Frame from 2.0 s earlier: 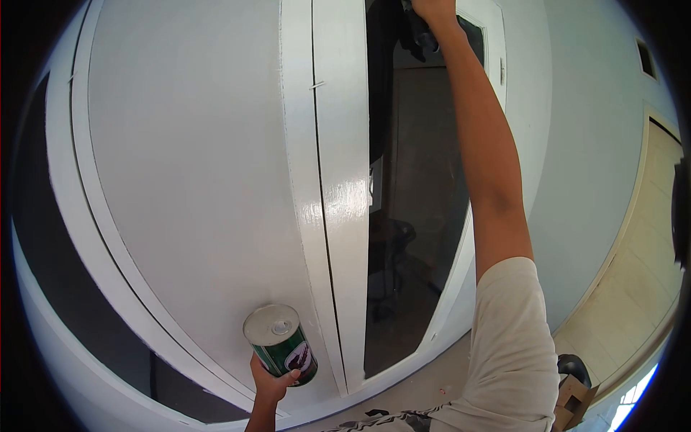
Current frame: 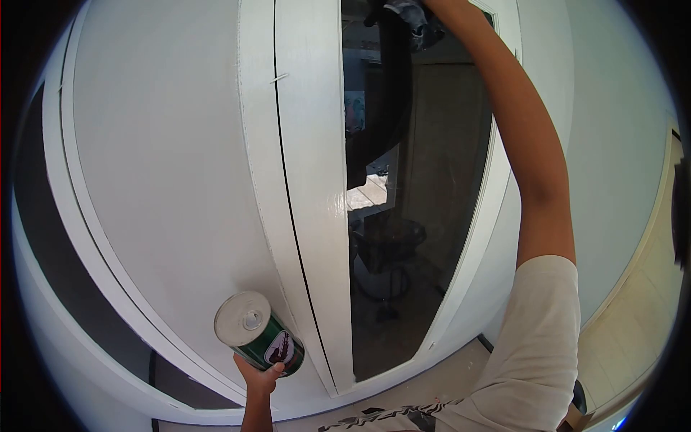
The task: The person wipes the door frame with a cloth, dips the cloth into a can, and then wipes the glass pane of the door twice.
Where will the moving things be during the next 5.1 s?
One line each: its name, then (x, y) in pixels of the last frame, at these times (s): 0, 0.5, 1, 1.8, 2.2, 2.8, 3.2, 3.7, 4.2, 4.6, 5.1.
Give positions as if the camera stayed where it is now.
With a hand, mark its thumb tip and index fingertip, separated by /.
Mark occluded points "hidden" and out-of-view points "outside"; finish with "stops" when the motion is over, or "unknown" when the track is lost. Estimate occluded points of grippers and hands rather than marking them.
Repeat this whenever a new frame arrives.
green metal can: (259, 334) (253, 337) (254, 338) (258, 345) (261, 345) stops
dark gray patterned cloth: (412, 17) (423, 23) (437, 21) (475, 31) (483, 32) (440, 16) (467, 34) (477, 38) (502, 51) (501, 46) (510, 64)
left hand: (278, 364)/(252, 332) (273, 364)/(241, 336) (274, 366)/(237, 340) (280, 373)/(240, 349) (283, 375)/(245, 345) (283, 376)/(246, 348) (282, 377)/(244, 349) (288, 378)/(247, 347) (285, 379)/(243, 353) stops
right hand: outside outside outside outside outside outside outside outside (511, 3)/(511, 7) (522, 5)/(520, 8) (523, 20)/(519, 22)

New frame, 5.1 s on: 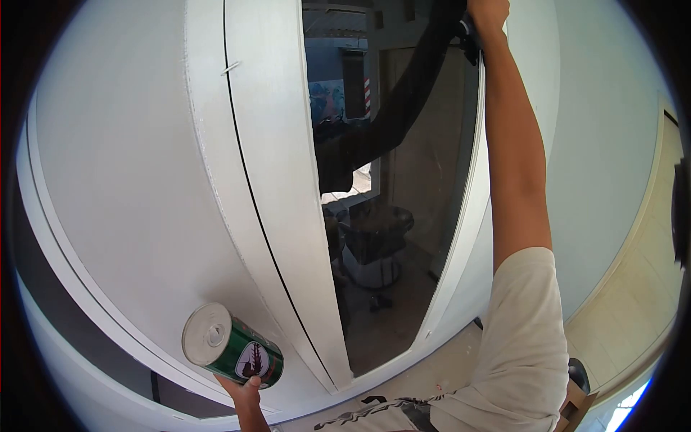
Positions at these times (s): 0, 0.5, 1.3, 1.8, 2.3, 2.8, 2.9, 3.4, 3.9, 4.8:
dark gray patterned cloth: (469, 38) (466, 42) (357, 10) (355, 24) (367, 163) (388, 301) (394, 305) (393, 322) (405, 264) (449, 71)
left hand: (251, 376)/(213, 347) (253, 379)/(212, 346) (253, 378)/(215, 345) (255, 381)/(215, 346) (254, 380)/(219, 344) (255, 385)/(227, 346) (255, 387)/(232, 347) (258, 388)/(234, 349) (257, 389)/(226, 348) (255, 382)/(221, 345)
right hand: outside (481, 2)/(478, 3) outside outside (363, 133)/(359, 127) (403, 272)/(398, 270) (412, 277)/(407, 274) (400, 307)/(400, 303) (406, 224)/(400, 213) (459, 40)/(458, 43)

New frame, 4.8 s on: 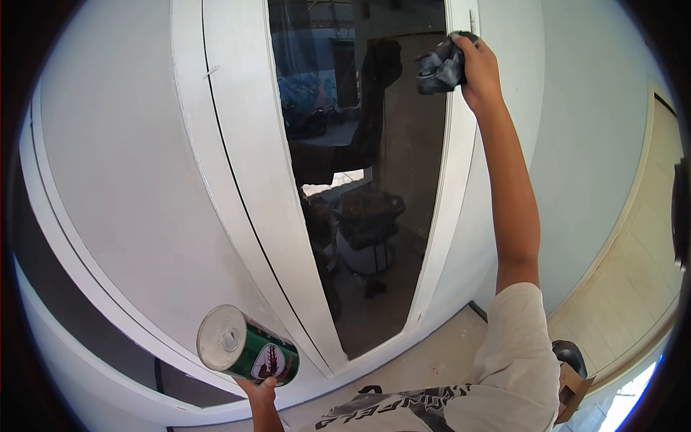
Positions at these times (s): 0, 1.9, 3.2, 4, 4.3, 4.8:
dark gray patterned cloth: (443, 66) hidden outside outside (463, 14) (487, 48)
right hand: (454, 36)/(452, 38) outside outside outside outside (494, 30)/(497, 30)

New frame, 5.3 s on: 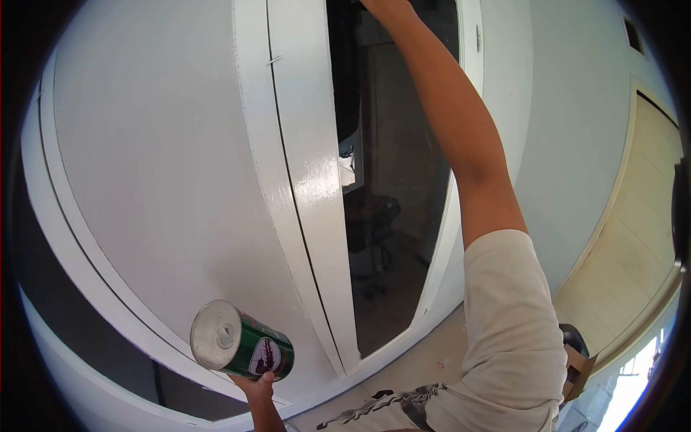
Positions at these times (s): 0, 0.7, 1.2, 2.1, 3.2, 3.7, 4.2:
dark gray patterned cloth: (452, 25) (430, 11) outside outside outside outside outside

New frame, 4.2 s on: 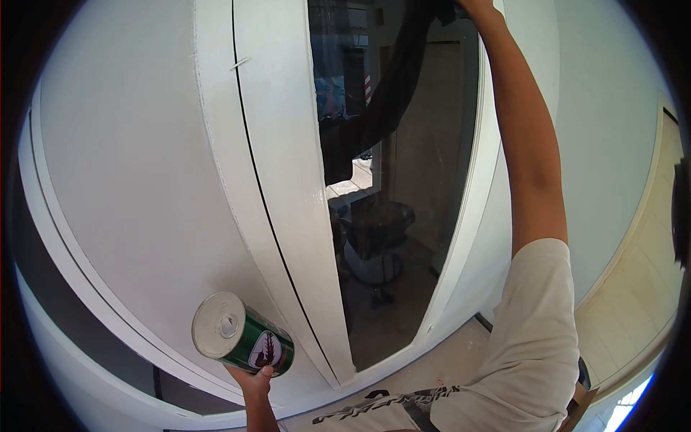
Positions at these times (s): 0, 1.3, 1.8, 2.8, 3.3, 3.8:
green metal can: (243, 335) hidden (261, 334) (309, 302) (288, 275) (347, 320)
dark gray patterned cloth: (459, 9) (396, 37) (385, 211) (432, 360) (425, 350) (435, 384)
right hand: outside (375, 63)/(370, 36) (386, 222)/(390, 194) (452, 359)/(446, 343) (451, 346)/(442, 331) (451, 384)/(450, 374)

